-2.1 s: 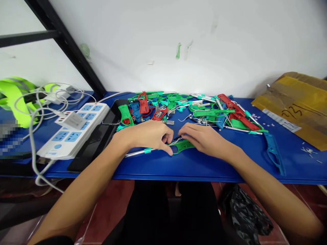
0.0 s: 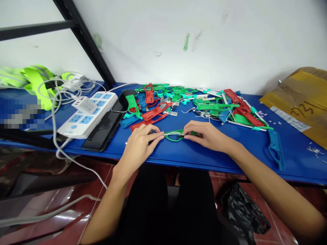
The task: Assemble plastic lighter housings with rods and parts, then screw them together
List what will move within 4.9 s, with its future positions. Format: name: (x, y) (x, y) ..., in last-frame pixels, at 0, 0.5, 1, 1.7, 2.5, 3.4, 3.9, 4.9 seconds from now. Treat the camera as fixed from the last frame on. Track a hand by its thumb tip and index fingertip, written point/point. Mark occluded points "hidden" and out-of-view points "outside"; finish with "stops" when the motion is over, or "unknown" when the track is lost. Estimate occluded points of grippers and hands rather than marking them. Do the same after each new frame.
left hand: (162, 137)/(166, 134) (163, 136)/(166, 135) (163, 136)/(166, 134) (163, 137)/(166, 135) (163, 137)/(165, 134) (163, 137)/(166, 134) (163, 136)/(165, 133) (169, 136)/(174, 132)
right hand: (185, 137)/(182, 138) (183, 135)/(184, 135) (183, 135)/(183, 133) (180, 136)/(178, 137) (187, 137)/(186, 135) (187, 138)/(180, 135) (186, 137)/(180, 131) (180, 134)/(175, 135)

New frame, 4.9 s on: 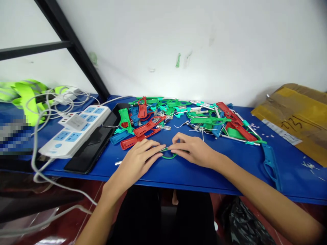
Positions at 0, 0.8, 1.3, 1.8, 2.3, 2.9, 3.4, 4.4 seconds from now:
left hand: (161, 154)/(168, 148) (163, 152)/(164, 151) (162, 149)/(161, 150) (164, 151)/(166, 149) (163, 149)/(164, 148) (163, 152)/(165, 151) (165, 157)/(166, 151) (170, 160)/(165, 150)
right hand: (173, 151)/(168, 151) (170, 150)/(169, 151) (171, 149)/(170, 149) (171, 147)/(172, 149) (172, 146)/(171, 148) (172, 148)/(169, 149) (172, 153)/(171, 152) (168, 157)/(167, 148)

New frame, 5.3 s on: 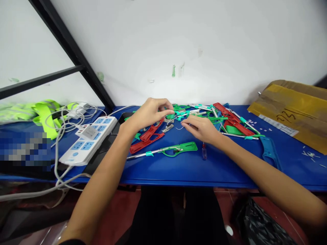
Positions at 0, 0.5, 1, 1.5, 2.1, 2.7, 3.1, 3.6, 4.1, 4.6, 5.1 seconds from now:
small teal plastic trigger: hidden (204, 98) (177, 141) (171, 148) (171, 150) (170, 148) (173, 148) (171, 147) (172, 146) stops
left hand: (175, 110)/(173, 111) (200, 94)/(198, 97) (174, 141)/(176, 142) (167, 148)/(166, 148) (168, 149)/(166, 149) (168, 147)/(165, 148) (170, 148)/(168, 148) (167, 145)/(166, 147) (168, 146)/(167, 146) (173, 147)/(169, 146) (175, 147)/(168, 145)
right hand: (184, 124)/(180, 125) (184, 129)/(182, 127) (179, 153)/(180, 151) (178, 152)/(180, 150) (177, 151)/(179, 150) (177, 151)/(177, 150) (177, 151)/(179, 150) (177, 151)/(179, 148) (176, 151)/(179, 148) (178, 152)/(183, 149) (178, 152)/(184, 149)

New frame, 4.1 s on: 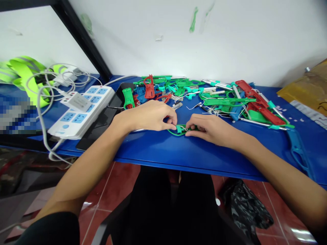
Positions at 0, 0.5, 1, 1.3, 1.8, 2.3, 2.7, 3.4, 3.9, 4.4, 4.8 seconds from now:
clear lighter gas cartridge: hidden hidden hidden hidden hidden hidden hidden hidden (176, 106) (176, 106) (183, 111)
left hand: (175, 128)/(173, 128) (181, 130)/(175, 128) (183, 130)/(174, 127) (183, 128)/(174, 126) (183, 127)/(176, 125) (182, 127)/(175, 124) (179, 120)/(177, 121) (175, 140)/(177, 130) (169, 137)/(171, 130) (169, 137)/(172, 129) (160, 129)/(165, 128)
right hand: (185, 135)/(187, 132) (186, 136)/(192, 133) (186, 136)/(193, 134) (187, 135)/(194, 133) (186, 135)/(194, 132) (187, 135)/(195, 132) (186, 134)/(194, 132) (186, 138)/(186, 130) (186, 131)/(180, 132) (186, 109)/(178, 104) (178, 109)/(173, 108)

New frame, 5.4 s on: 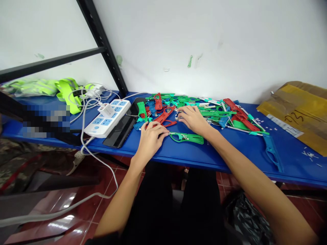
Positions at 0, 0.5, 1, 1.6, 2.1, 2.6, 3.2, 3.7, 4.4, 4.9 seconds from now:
green lighter housing with metal rod: (183, 137) (186, 139) (188, 139) (195, 138) stops
clear lighter gas cartridge: (192, 125) (202, 132) (202, 137) (191, 149) (175, 130) (183, 135) (184, 135) (191, 139) (192, 145) (193, 146)
tiny white plastic piece: hidden hidden hidden hidden hidden hidden (262, 124) (196, 140) (195, 146) (195, 147)
left hand: (167, 133)/(169, 135) (169, 135)/(173, 135) (170, 137)/(173, 136) (192, 147)/(198, 141) (179, 132)/(183, 138) (185, 136)/(189, 141) (187, 137)/(189, 140) (190, 141)/(196, 141) (191, 143)/(192, 146) (192, 144)/(193, 148)
right hand: (180, 118)/(178, 118) (202, 137)/(199, 129) (201, 144)/(197, 139) (200, 153)/(199, 139) (274, 131)/(276, 131) (272, 128)/(276, 133) (261, 122)/(263, 122) (197, 143)/(198, 136) (197, 146)/(199, 141) (197, 146)/(199, 142)

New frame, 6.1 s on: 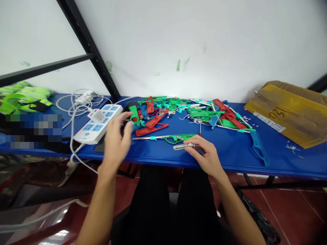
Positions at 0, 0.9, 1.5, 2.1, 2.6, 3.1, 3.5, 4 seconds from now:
clear lighter gas cartridge: (183, 146) (182, 147) (181, 147) (181, 147) (188, 141) (193, 137) (193, 129) (190, 134)
black smartphone: (101, 146) (118, 131) (117, 133) (111, 138) stops
left hand: (131, 124)/(130, 114) (124, 132)/(118, 123) (125, 136)/(117, 121) (123, 145)/(115, 134) (170, 136)/(170, 124) (179, 101)/(176, 107) (176, 122)/(174, 126) (178, 134)/(177, 135)
right hand: (185, 147)/(183, 145) (184, 147)/(182, 145) (184, 147)/(181, 146) (183, 148)/(181, 146) (191, 142)/(189, 141) (185, 141)/(187, 137) (185, 134)/(187, 131) (185, 139)/(184, 136)

